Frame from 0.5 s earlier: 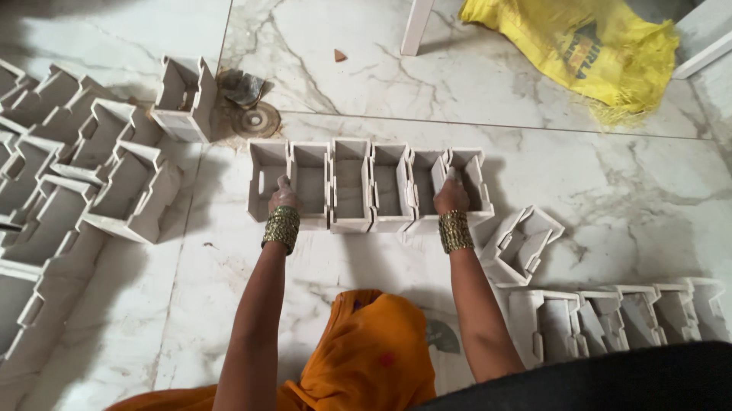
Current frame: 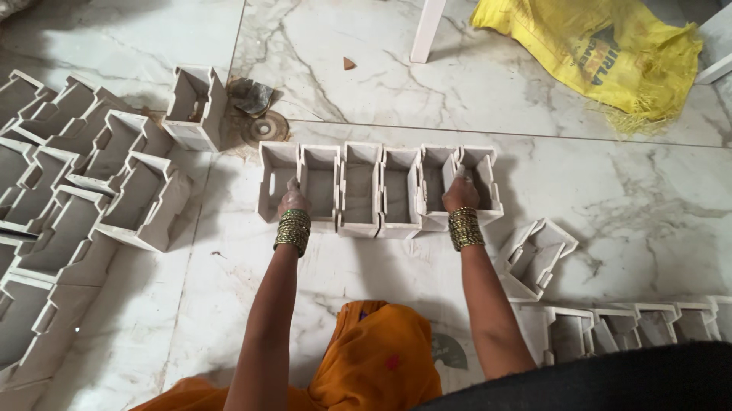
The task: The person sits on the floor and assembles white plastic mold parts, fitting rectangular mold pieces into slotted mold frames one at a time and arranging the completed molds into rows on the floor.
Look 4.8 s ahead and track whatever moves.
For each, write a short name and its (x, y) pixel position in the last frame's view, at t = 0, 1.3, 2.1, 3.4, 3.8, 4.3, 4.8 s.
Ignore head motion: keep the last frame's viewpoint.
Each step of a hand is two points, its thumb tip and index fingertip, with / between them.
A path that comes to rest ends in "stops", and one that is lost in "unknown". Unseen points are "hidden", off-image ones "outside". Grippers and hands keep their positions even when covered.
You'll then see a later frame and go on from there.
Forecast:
single white plastic mold: (534, 259) (534, 259) (515, 260) (488, 276) (492, 274) (489, 269) (484, 267)
bunch of three white plastic molds: (595, 333) (595, 333) (606, 323) (553, 187) stops
left hand: (302, 200)/(292, 173) (433, 250)/(439, 217) (491, 293)/(494, 286) (478, 316)/(482, 312) (489, 306)/(493, 300) (483, 301)/(483, 294) (478, 301)/(475, 297)
right hand: (449, 184)/(464, 154) (575, 326)/(645, 312) (552, 316)/(613, 297) (512, 194)/(558, 157) (509, 196)/(549, 155) (571, 219)/(627, 203) (663, 326)/(726, 336)

